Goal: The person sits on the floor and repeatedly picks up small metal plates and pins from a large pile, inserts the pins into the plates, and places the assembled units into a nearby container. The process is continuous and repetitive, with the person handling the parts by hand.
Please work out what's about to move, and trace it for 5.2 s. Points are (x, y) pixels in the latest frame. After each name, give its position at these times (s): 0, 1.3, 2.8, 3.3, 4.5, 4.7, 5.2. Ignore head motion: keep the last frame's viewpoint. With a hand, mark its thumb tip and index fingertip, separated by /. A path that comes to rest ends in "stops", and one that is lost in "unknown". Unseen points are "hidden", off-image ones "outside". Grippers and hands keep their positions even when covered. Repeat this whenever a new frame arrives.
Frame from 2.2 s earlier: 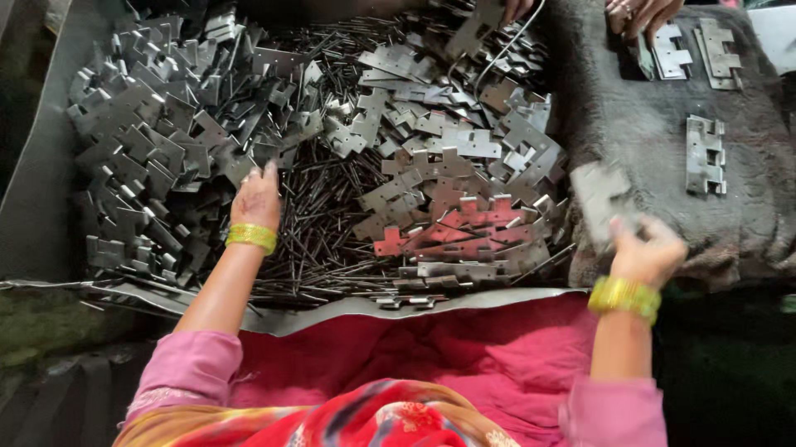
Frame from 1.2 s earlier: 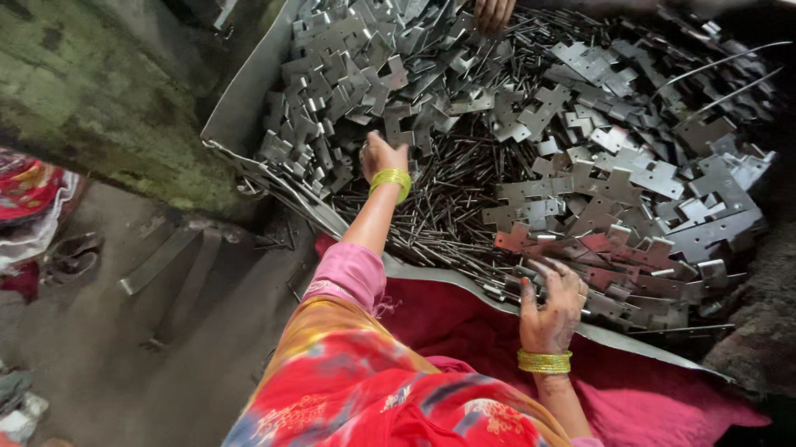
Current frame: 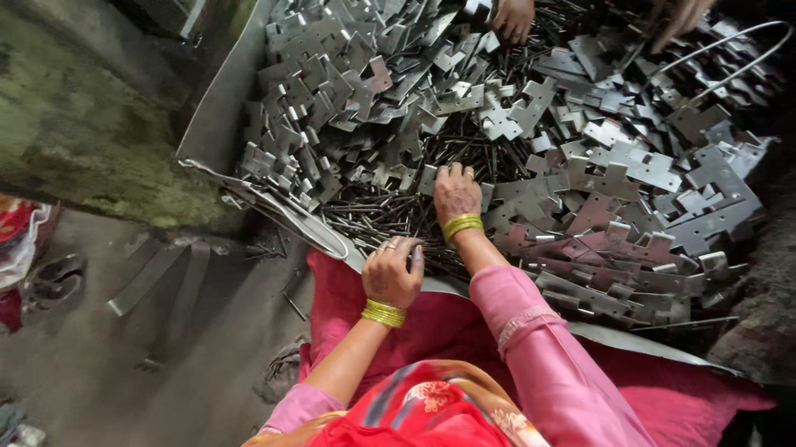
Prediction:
notched steel hinge plate: (455, 186) (527, 262) outside hidden hidden hidden hidden
notched steel hinge plate: hidden hidden (380, 150) hidden (637, 205) outside (515, 275)
notched steel hinge plate: hidden hidden hidden hidden (497, 235) (510, 249) (462, 229)
thin steel pin: hidden hidden hidden hidden (552, 203) (770, 276) (499, 276)
left hand: (419, 249)/(416, 244) (436, 200)/(434, 196) (374, 161)/(372, 150) (368, 170)/(376, 145) (452, 217)/(451, 213) (498, 201)/(505, 189) (460, 217)/(465, 203)
right hand: (444, 188)/(444, 180) (525, 242)/(519, 233) outside (517, 276)/(531, 245) (597, 210)/(606, 202) outside (514, 253)/(510, 239)

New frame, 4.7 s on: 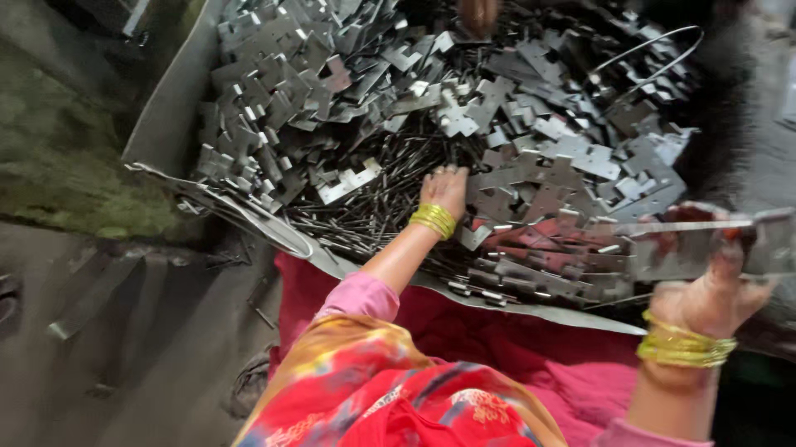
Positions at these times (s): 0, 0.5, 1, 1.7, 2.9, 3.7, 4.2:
notched steel hinge plate: (709, 248) (477, 253) (468, 251) (633, 221) hidden hidden hidden
notched steel hinge plate: (471, 231) (423, 210) (453, 253) (631, 210) hidden hidden hidden
notched steel hinge plate: (348, 181) (348, 181) (348, 181) (339, 172) (451, 170) (629, 101) (559, 296)
thin steel pin: (684, 226) (462, 255) hidden hidden hidden hidden hidden
thin steel pin: hidden hidden hidden hidden hidden (541, 121) (537, 296)
left hand: (457, 186)/(463, 175) (421, 199)/(424, 186) (453, 254)/(445, 236) (336, 178)/(326, 165) (370, 231)/(368, 223) (401, 216)/(399, 209) (475, 192)/(468, 182)
right hand: (718, 234)/(722, 220) (474, 232)/(470, 220) (473, 225)/(462, 215) (638, 237)/(649, 234) (461, 173)/(460, 172) (582, 105)/(596, 98) (562, 270)/(552, 258)

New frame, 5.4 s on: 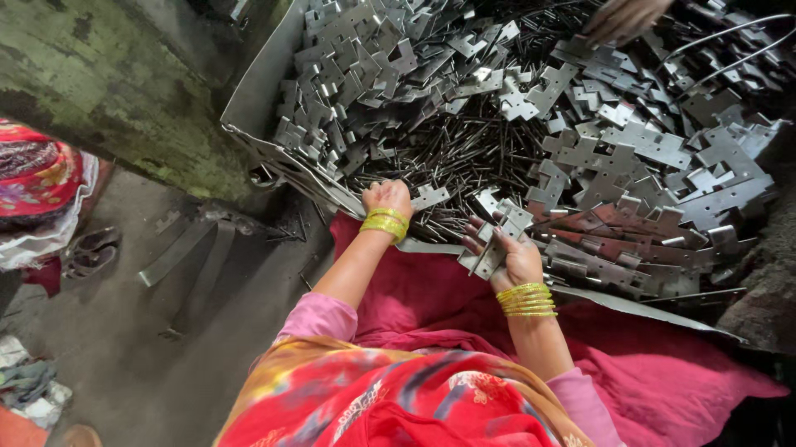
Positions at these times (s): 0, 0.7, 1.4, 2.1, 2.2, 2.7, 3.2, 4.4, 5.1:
notched steel hinge plate: (495, 241) (492, 239) (540, 260) hidden hidden hidden hidden hidden hidden
notched steel hinge plate: (427, 197) (482, 241) (539, 253) hidden hidden hidden hidden hidden hidden
notched steel hinge plate: hidden hidden hidden hidden (522, 195) (488, 168) hidden (611, 274) (515, 246)
notched steel hinge plate: hidden hidden hidden hidden hidden hidden hidden (552, 189) (507, 240)
left hand: (409, 204)/(400, 195) (483, 234)/(475, 217) (530, 242)/(542, 227) (512, 187)/(518, 162) (505, 179)/(502, 152) (427, 206)/(425, 193) (432, 211)/(432, 200) (542, 189)/(529, 189) (487, 245)/(489, 233)
right hand: (499, 228)/(494, 213) (499, 219)/(487, 213) (551, 269)/(561, 243) (725, 214)/(779, 213) (572, 248)/(624, 196) (485, 182)/(493, 181) (481, 187)/(481, 189) (614, 258)/(613, 242) (527, 226)/(510, 214)

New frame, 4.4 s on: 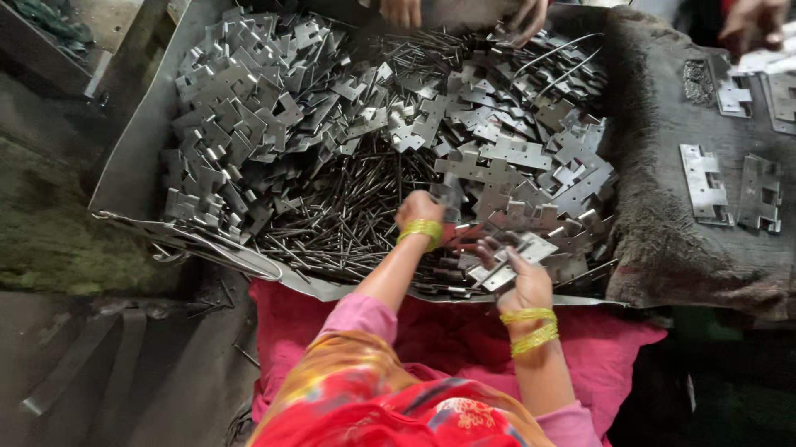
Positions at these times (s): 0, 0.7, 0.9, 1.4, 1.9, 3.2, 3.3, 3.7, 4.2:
notched steel hinge plate: (514, 261) (429, 260) (428, 259) (407, 270) (454, 241) hidden hidden hidden hidden
notched steel hinge plate: (450, 199) (419, 257) (419, 256) (402, 269) (451, 237) hidden hidden hidden hidden
notched steel hinge plate: hidden hidden hidden hidden hidden (412, 273) (457, 225) (402, 184) (522, 170)
left hand: (442, 201)/(432, 203) (401, 266)/(400, 255) (413, 273)/(402, 260) (353, 205)/(345, 194) (285, 196)/(288, 169) (403, 308)/(391, 279) (371, 259)/(358, 246) (345, 235)/(326, 221) (412, 201)/(412, 202)
right hand: (511, 246)/(507, 233) (433, 238)/(417, 232) (424, 245)/(416, 234) (421, 284)/(420, 267) (470, 260)/(472, 246) (413, 247)/(405, 240) (453, 214)/(447, 205) (407, 186)/(412, 187) (500, 176)/(514, 169)

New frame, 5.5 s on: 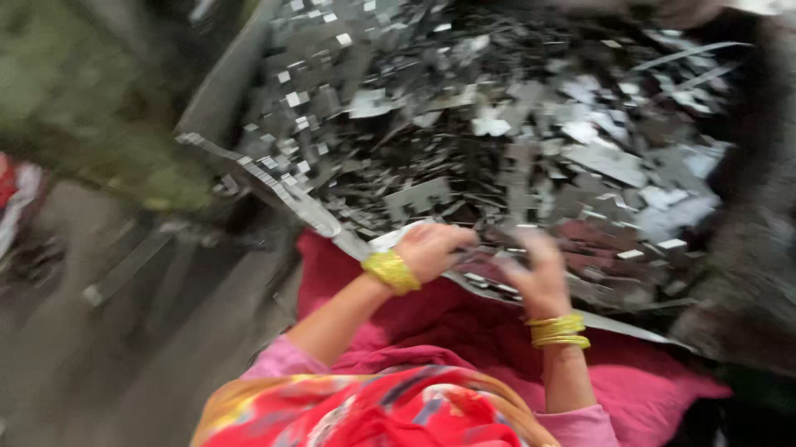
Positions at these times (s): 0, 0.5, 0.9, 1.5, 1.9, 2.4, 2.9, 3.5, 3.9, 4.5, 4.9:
notched steel hinge plate: (488, 255) (788, 225) hidden hidden hidden hidden hidden hidden hidden hidden hidden
notched steel hinge plate: hidden hidden (516, 266) (499, 151) (586, 163) (641, 355) (524, 254) (524, 242) (510, 232) (704, 216) hidden
notched steel hinge plate: hidden hidden hidden hidden hidden (505, 192) (471, 205) (511, 235) (498, 229) (702, 209) hidden
thin steel pin: hidden hidden hidden hidden (541, 229) (606, 362) (506, 259) hidden hidden hidden hidden
left hand: (465, 257)/(473, 244) (407, 201)/(408, 199) (503, 245)/(510, 231) (427, 248)/(427, 237) (454, 214)/(450, 210) (487, 187)/(482, 160) (470, 191)/(470, 173) (511, 266)/(507, 218) (491, 242)/(491, 237) (384, 227)/(387, 217) (434, 210)/(445, 206)
right hand: (496, 257)/(504, 233) (777, 235)/outside (539, 244)/(528, 230) (504, 152)/(507, 153) (588, 172)/(584, 168) (666, 330)/(636, 317) (519, 238)/(512, 226) (517, 234)/(512, 223) (509, 211)/(508, 204) (686, 240)/(710, 232) (750, 207)/(756, 206)

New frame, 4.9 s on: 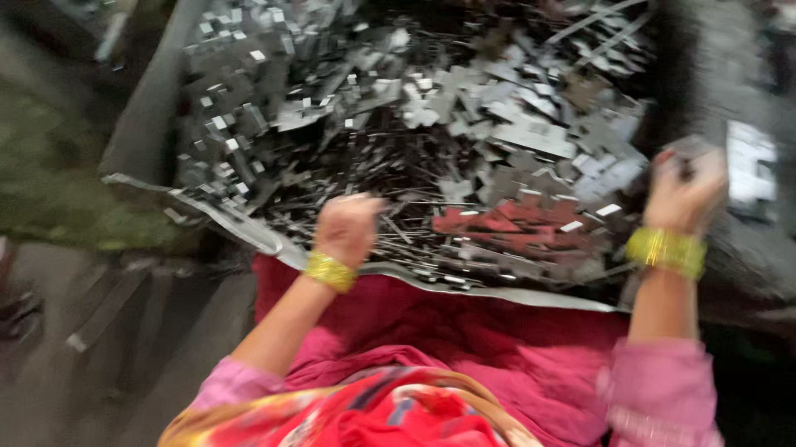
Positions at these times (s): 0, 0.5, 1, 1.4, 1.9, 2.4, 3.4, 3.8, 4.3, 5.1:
notched steel hinge plate: hidden (436, 172) (431, 162) (564, 296) (466, 246) (417, 246) hidden hidden hidden hidden
notched steel hinge plate: hidden hidden hidden hidden (433, 219) (411, 241) hidden hidden hidden hidden
notched steel hinge plate: hidden hidden hidden hidden hidden hidden (427, 245) (415, 189) (623, 218) (397, 237)
notched steel hinge plate: hidden hidden hidden hidden hidden hidden hidden hidden (472, 189) (385, 237)
thin steel pin: hidden hidden hidden (544, 293) (458, 245) hidden hidden hidden hidden hidden
left hand: (372, 209)/(382, 203) (347, 252)/(350, 235) (361, 213)/(362, 208) (521, 144)/(526, 135) (430, 203)/(427, 194) (401, 255)/(402, 245) (414, 232)/(410, 203) (343, 229)/(337, 216) (458, 190)/(462, 182) (371, 240)/(360, 223)
right hand: (667, 160)/(672, 159) (424, 181)/(421, 177) (444, 175)/(440, 155) (575, 270)/(564, 260) (480, 224)/(466, 212) (428, 224)/(444, 199) (464, 280)/(455, 225) (422, 192)/(424, 193) (637, 199)/(636, 192) (409, 213)/(388, 208)

